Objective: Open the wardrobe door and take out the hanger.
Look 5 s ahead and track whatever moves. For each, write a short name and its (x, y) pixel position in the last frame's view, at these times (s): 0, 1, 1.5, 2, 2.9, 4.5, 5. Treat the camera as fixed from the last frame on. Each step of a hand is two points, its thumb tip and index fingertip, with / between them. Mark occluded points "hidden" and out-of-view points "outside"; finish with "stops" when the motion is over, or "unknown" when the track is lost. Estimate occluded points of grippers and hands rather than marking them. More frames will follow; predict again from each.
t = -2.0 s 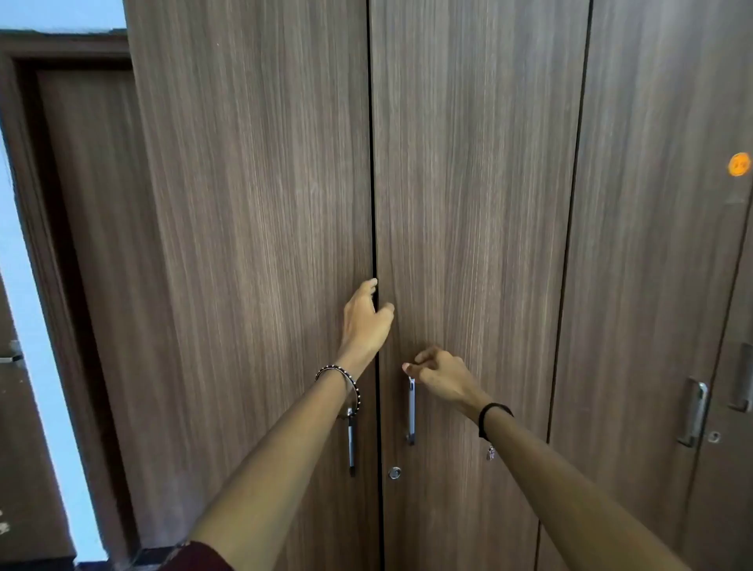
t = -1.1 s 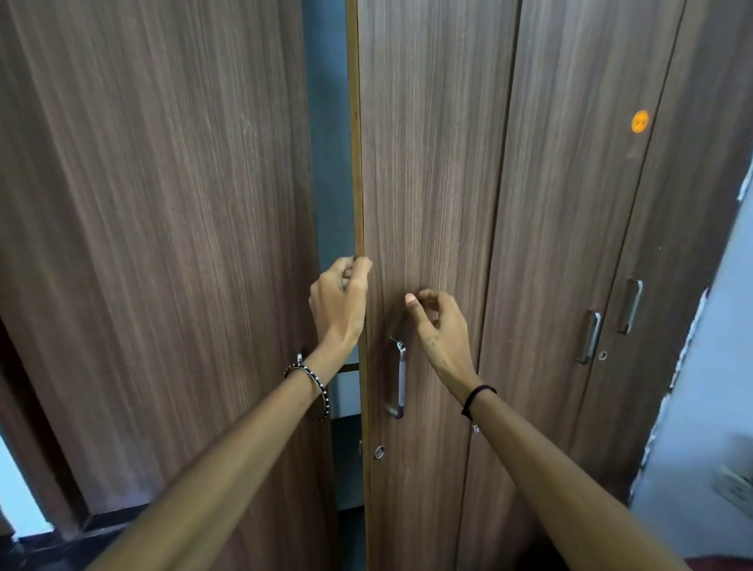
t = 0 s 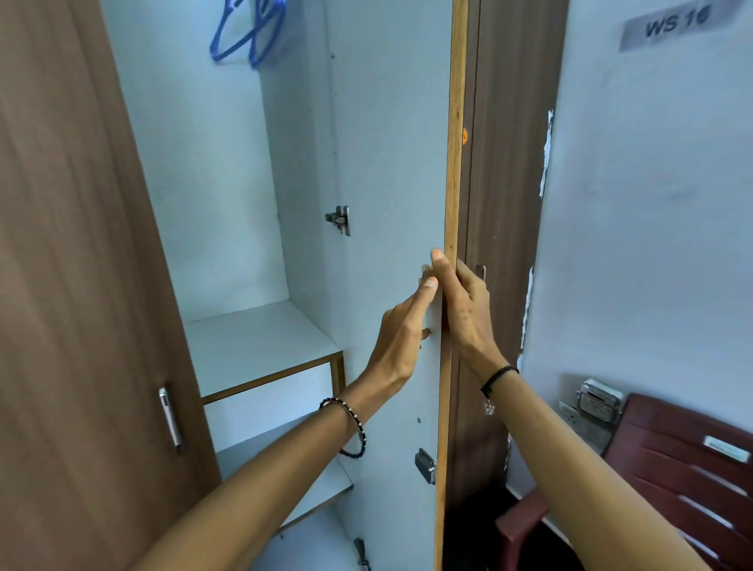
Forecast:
wooden wardrobe door: (77, 306) (77, 306) (77, 306) (77, 306) outside outside outside
left hand: (437, 282)/(435, 264) (409, 264)/(413, 258) (287, 250)/(290, 242) (125, 263)/(105, 250) (149, 358)/(71, 290) outside unknown
right hand: (435, 251)/(430, 285) (439, 249)/(455, 235) (311, 255)/(322, 242) (155, 287)/(185, 265) (122, 314)/(148, 306) outside outside

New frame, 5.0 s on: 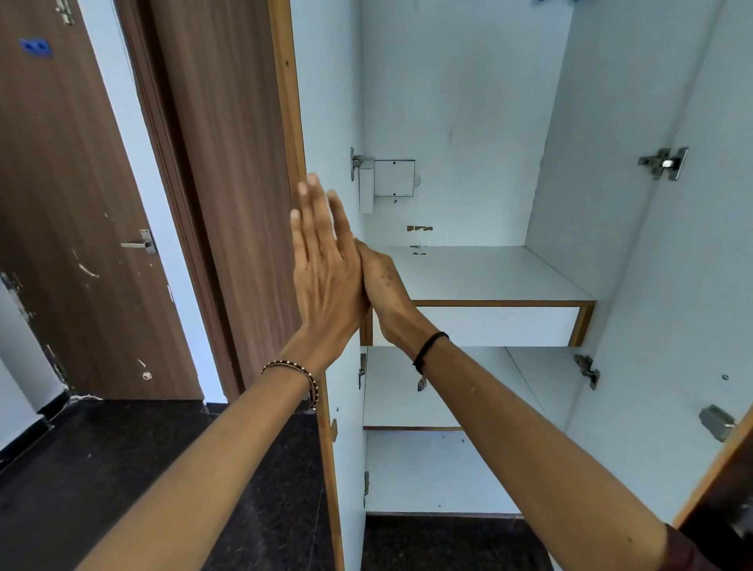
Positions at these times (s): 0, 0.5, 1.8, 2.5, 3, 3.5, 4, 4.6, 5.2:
wooden wardrobe door: (329, 224) (329, 197) stops
right hand: (349, 238)/(326, 249) (420, 224)/(397, 245) (578, 77)/(567, 95) (609, 3)/(609, 13) outside outside outside outside outside

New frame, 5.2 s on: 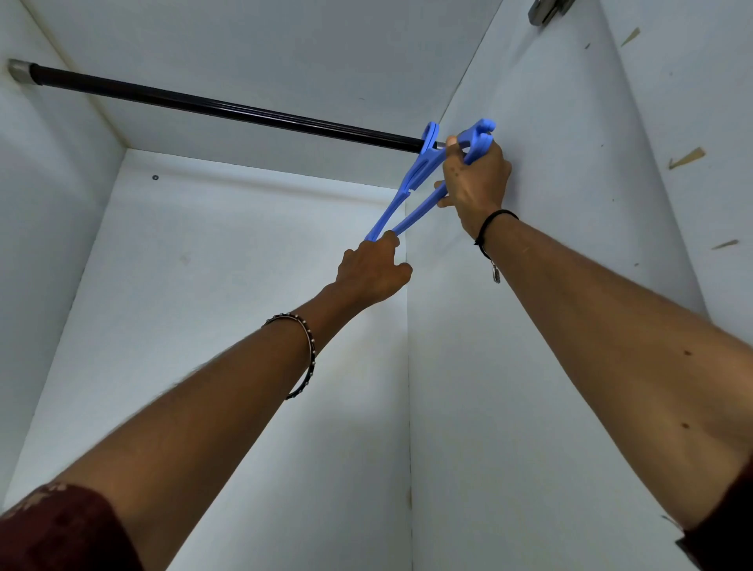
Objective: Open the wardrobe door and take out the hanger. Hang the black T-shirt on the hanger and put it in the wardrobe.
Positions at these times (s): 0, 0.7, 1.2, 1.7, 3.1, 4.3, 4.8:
blue plastic hanger: (424, 182) (392, 156) (362, 224) (297, 372) hidden hidden hidden
blue plastic hanger: (431, 185) (400, 161) (374, 233) (346, 377) hidden hidden hidden
left hand: (405, 263)/(395, 242) (380, 257)/(369, 233) (359, 294)/(348, 262) (329, 405)/(337, 436) unknown
right hand: (451, 140)/(456, 147) (434, 125)/(436, 137) (432, 195)/(434, 200) (498, 315)/(491, 301) unknown

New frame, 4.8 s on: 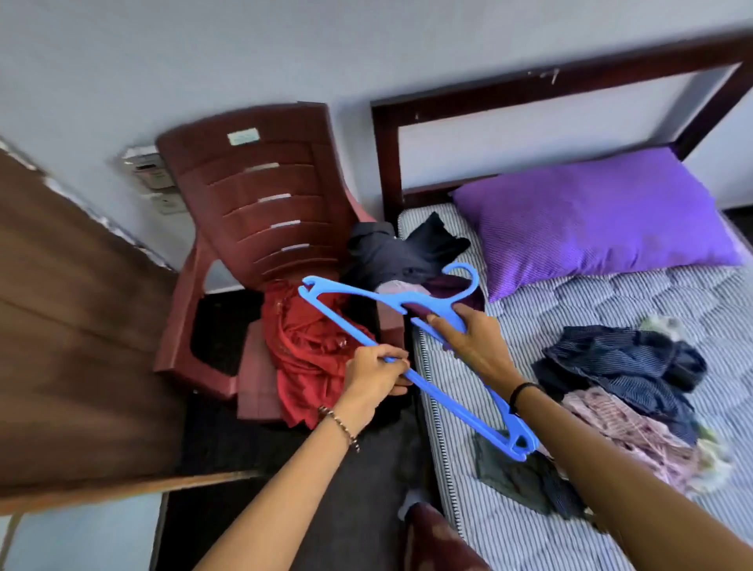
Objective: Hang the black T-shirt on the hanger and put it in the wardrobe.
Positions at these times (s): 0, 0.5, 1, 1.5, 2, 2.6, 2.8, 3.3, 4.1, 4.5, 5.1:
blue plastic hanger: (418, 330) (498, 307) (512, 297) (463, 263) (436, 257) (411, 233) (423, 218) (434, 169) (465, 169) (465, 144) (483, 89)
blue plastic hanger: (415, 336) (489, 333) (495, 350) (502, 342) stops
black T-shirt: (400, 253) (400, 253) (400, 253) (400, 253) (395, 250) (374, 240) (374, 244) (391, 233) (406, 236) (428, 215) (422, 206)
left hand: (401, 366)/(407, 360) (480, 329)/(482, 325) (490, 319)/(494, 315) (428, 279)/(431, 271) (395, 261)/(393, 259) (393, 236)/(390, 238) (392, 230)/(387, 229) (405, 270)/(387, 231) (414, 138)/(423, 142) (428, 117)/(433, 126) (375, 138)/(377, 133)
right hand: (431, 317)/(448, 332) (519, 304)/(530, 323) (528, 297)/(524, 305) (471, 254)/(461, 273) (420, 260)/(427, 268) (390, 221)/(407, 245) (401, 232)/(409, 230) (420, 193)/(419, 185) (455, 157)/(453, 184) (439, 163)/(448, 174) (464, 134)/(486, 132)

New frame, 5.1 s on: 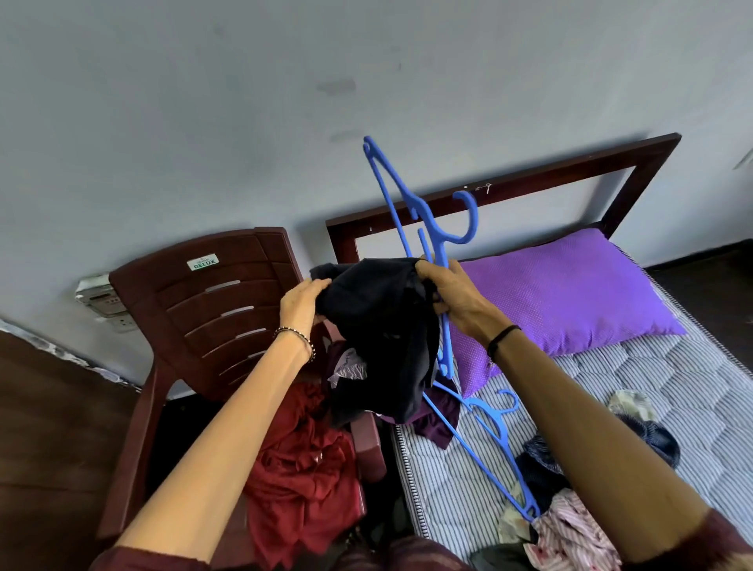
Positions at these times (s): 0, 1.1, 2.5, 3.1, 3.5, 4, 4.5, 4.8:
blue plastic hanger: (424, 241) (430, 276) (424, 289) (400, 287) (435, 269) (432, 283) (427, 293) (425, 286)
black T-shirt: (382, 330) (397, 363) (371, 369) (364, 353) (396, 342) (407, 345) (396, 347) (398, 354)
left hand: (329, 283)/(331, 279) (369, 309)/(371, 324) (331, 303)/(335, 312) (348, 262)/(368, 289) (362, 333)/(364, 343) (394, 315)/(401, 316) (342, 295)/(351, 288) (375, 308)/(382, 314)
right hand: (412, 277)/(432, 280) (408, 307)/(435, 301) (403, 314)/(424, 310) (385, 315)/(398, 318) (417, 278)/(410, 294) (417, 295)/(401, 304) (412, 306)/(422, 326) (413, 310)/(404, 316)

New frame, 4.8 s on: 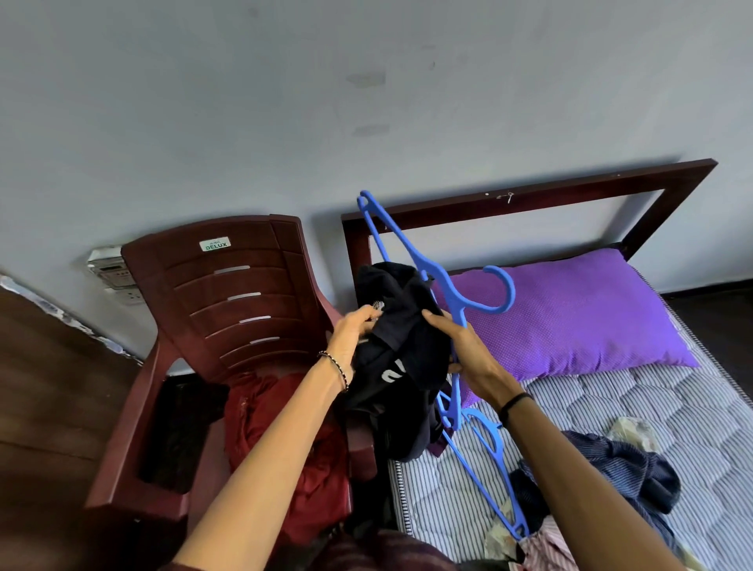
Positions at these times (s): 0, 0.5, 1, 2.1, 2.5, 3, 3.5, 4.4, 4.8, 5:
blue plastic hanger: (438, 292) (429, 305) (422, 292) (462, 312) (431, 333) (428, 353) (433, 347) (415, 306) (407, 311) (406, 332)
black T-shirt: (402, 359) (390, 376) (396, 385) (415, 385) (392, 403) (390, 412) (377, 378) (390, 383) (390, 382) (388, 387)
left hand: (383, 310)/(390, 316) (380, 304)/(374, 316) (404, 319)/(399, 309) (385, 321)/(392, 323) (339, 312)/(344, 319) (347, 308)/(346, 316) (429, 309)/(431, 297) (408, 300)/(397, 309) (385, 310)/(379, 314) (380, 328)/(373, 328)
right hand: (423, 315)/(412, 320) (416, 314)/(413, 328) (413, 309)/(404, 319) (453, 315)/(476, 340) (446, 326)/(452, 351) (439, 350)/(452, 372) (427, 351)/(436, 361) (411, 326)/(410, 336) (443, 367)/(457, 368) (472, 363)/(484, 339)

